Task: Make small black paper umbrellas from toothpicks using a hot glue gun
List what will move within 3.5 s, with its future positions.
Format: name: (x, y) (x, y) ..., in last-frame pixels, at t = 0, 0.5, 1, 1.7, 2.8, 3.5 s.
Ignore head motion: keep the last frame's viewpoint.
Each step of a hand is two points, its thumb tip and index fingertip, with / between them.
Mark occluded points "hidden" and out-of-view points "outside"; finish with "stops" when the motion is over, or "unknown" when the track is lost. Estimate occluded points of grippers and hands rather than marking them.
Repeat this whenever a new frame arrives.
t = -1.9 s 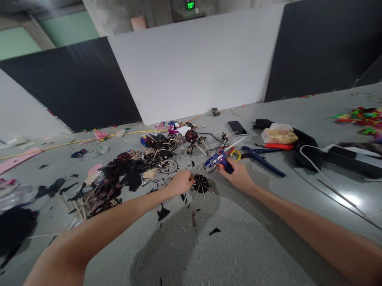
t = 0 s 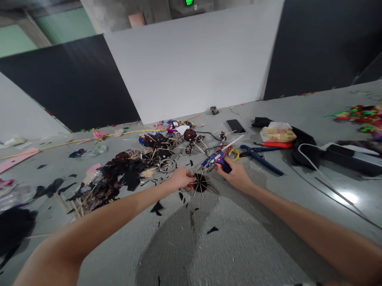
black paper umbrella with toothpick spokes: (199, 183) (199, 183) (200, 182) (199, 180) (177, 158) (177, 142)
left hand: (197, 180)/(195, 185) (197, 180)/(195, 185) (199, 179)/(196, 183) (198, 179)/(196, 181) (175, 156)/(168, 161) (169, 140)/(165, 142)

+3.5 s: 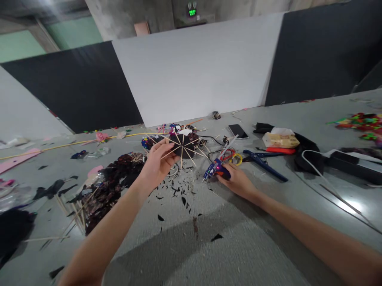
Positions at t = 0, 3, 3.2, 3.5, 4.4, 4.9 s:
blue hot glue gun: (216, 168) (215, 168) (215, 168) (215, 168) (215, 157) (207, 158)
black paper umbrella with toothpick spokes: (183, 146) (187, 179) (184, 183) (188, 187) (190, 187) (190, 183)
left hand: (175, 144)/(171, 146) (182, 178)/(179, 178) (179, 180)/(177, 180) (183, 183)/(179, 184) (186, 184)/(183, 185) (185, 179)/(184, 178)
right hand: (218, 175)/(219, 169) (255, 154)/(257, 154) unknown

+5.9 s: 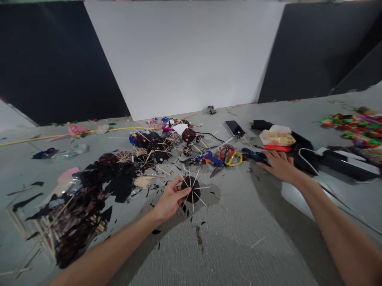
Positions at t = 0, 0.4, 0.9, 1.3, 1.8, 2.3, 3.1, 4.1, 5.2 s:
black paper umbrella with toothpick spokes: (191, 189) (189, 190) (188, 189) (188, 189) (188, 190) (189, 191) (189, 192) (193, 197) (193, 196)
dark blue long-handled cutters: (257, 156) (261, 143) (215, 187) (209, 188) (208, 190) (210, 189) (210, 190) (215, 183) (212, 188)
left hand: (191, 188)/(185, 182) (192, 190)/(186, 183) (191, 189)/(184, 181) (191, 189)/(186, 182) (192, 190)/(187, 182) (192, 192)/(188, 183) (193, 192)/(189, 183) (198, 199)/(192, 188) (197, 197)/(191, 188)
right hand: (257, 161)/(261, 152) (263, 150)/(272, 138) (223, 191)/(220, 171) (219, 195)/(215, 176) (217, 196)/(214, 179) (216, 196)/(221, 186) (215, 195)/(225, 191) (219, 188)/(225, 181) (216, 193)/(223, 189)

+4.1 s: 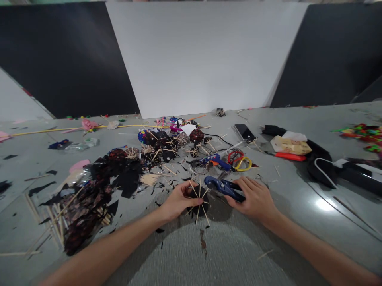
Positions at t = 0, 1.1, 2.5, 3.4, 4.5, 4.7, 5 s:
dark blue long-handled cutters: (224, 188) (221, 192) (223, 192) (220, 195) stops
left hand: (205, 202)/(198, 190) (204, 200)/(197, 190) (207, 206)/(199, 195) (208, 207)/(199, 197) stops
right hand: (226, 193)/(233, 186) (223, 198)/(230, 194) (225, 196)/(232, 193) (222, 201)/(232, 198) stops

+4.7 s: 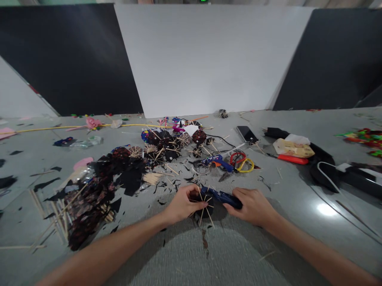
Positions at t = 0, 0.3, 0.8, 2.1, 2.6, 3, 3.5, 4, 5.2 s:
dark blue long-handled cutters: (222, 197) (222, 197) (224, 193) (222, 196) (221, 196) (223, 193) (223, 193) (226, 188) (220, 196)
left hand: (211, 205)/(202, 199) (211, 206)/(203, 199) (213, 210)/(207, 201) (211, 206)/(206, 200) (210, 201)/(202, 203) (209, 198)/(204, 198) (209, 198)/(203, 200) (210, 201)/(206, 198) (211, 205)/(205, 207)
right hand: (225, 201)/(235, 202) (226, 201)/(236, 201) (227, 199)/(233, 195) (227, 201)/(236, 198) (225, 202)/(236, 200) (227, 199)/(238, 199) (226, 198)/(238, 199) (228, 193)/(237, 194) (224, 202)/(234, 196)

